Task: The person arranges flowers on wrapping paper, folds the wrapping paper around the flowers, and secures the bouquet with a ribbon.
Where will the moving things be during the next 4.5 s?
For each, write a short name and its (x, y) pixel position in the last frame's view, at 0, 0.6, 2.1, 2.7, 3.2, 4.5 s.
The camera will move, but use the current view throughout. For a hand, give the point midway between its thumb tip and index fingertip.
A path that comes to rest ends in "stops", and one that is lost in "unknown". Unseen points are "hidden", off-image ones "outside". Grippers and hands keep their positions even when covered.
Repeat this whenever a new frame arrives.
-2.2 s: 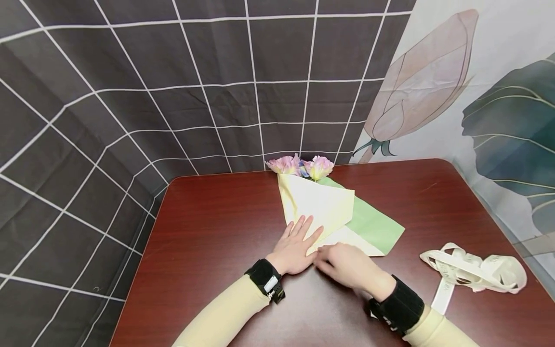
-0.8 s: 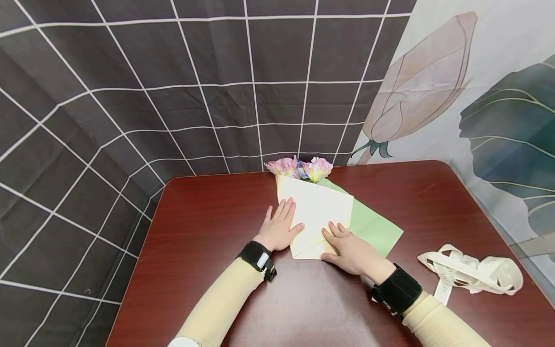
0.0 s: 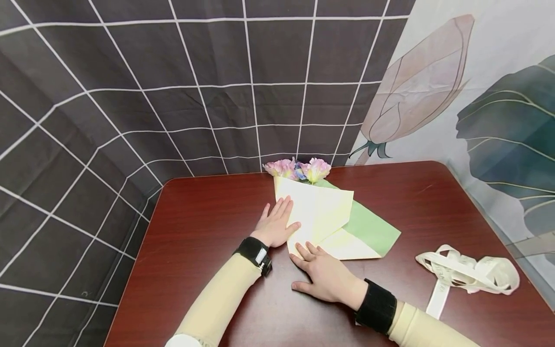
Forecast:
left hand: (299, 212) (287, 195) (297, 217) (297, 236) (295, 233) unknown

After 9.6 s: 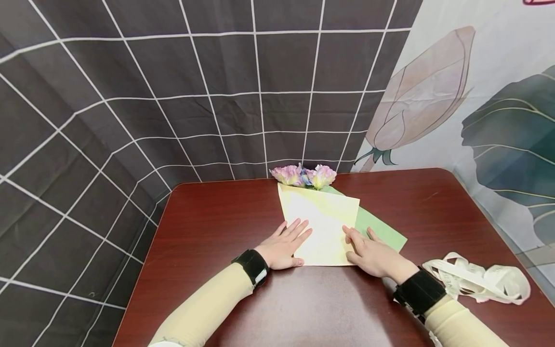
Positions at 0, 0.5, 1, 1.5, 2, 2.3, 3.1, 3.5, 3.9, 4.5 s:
yellow and green wrapping paper: (329, 225) (329, 225) (329, 225) (328, 226) (328, 226) (327, 224) (322, 220) (320, 222) (316, 221) (311, 220)
right hand: (350, 241) (352, 239) (354, 240) (360, 260) (361, 260) (358, 256) (379, 224) (346, 233) (339, 239) (328, 241)

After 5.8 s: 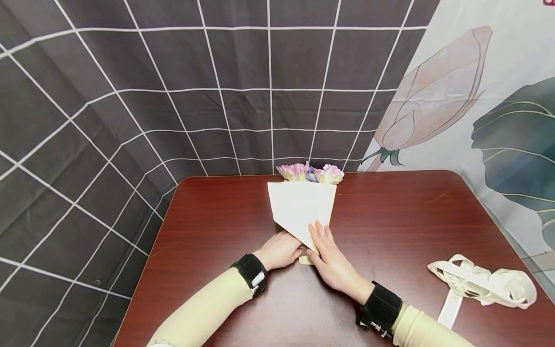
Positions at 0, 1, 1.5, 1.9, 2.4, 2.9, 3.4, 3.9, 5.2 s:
left hand: (311, 249) (308, 256) (308, 251) (304, 254) (303, 249) (308, 249) (310, 261) (310, 261) (310, 266)
right hand: (312, 239) (309, 240) (314, 240) (312, 240) (311, 243) (312, 244) (312, 243) (314, 251) (324, 260)

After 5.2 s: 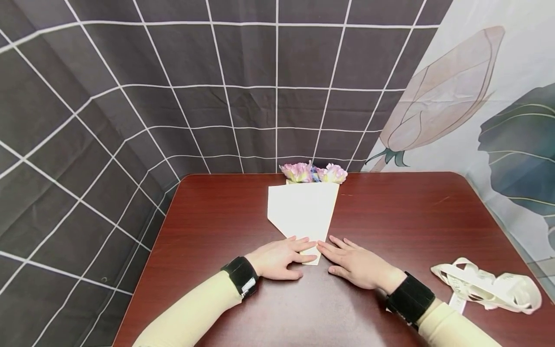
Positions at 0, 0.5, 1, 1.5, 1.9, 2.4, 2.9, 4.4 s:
right hand: (328, 261) (329, 257) (331, 247) (335, 229) (337, 217) (338, 205) (338, 197) (328, 232)

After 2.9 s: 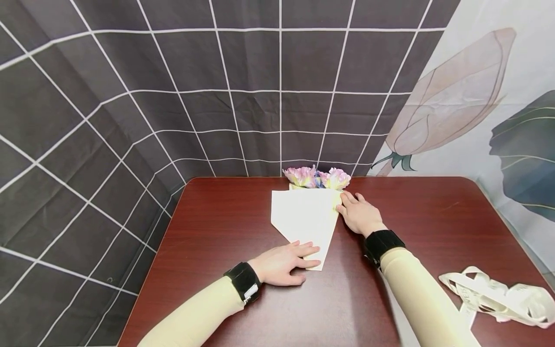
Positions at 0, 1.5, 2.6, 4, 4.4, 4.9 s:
right hand: (343, 201) (332, 237) (324, 252) (330, 237) (334, 229) (344, 207)

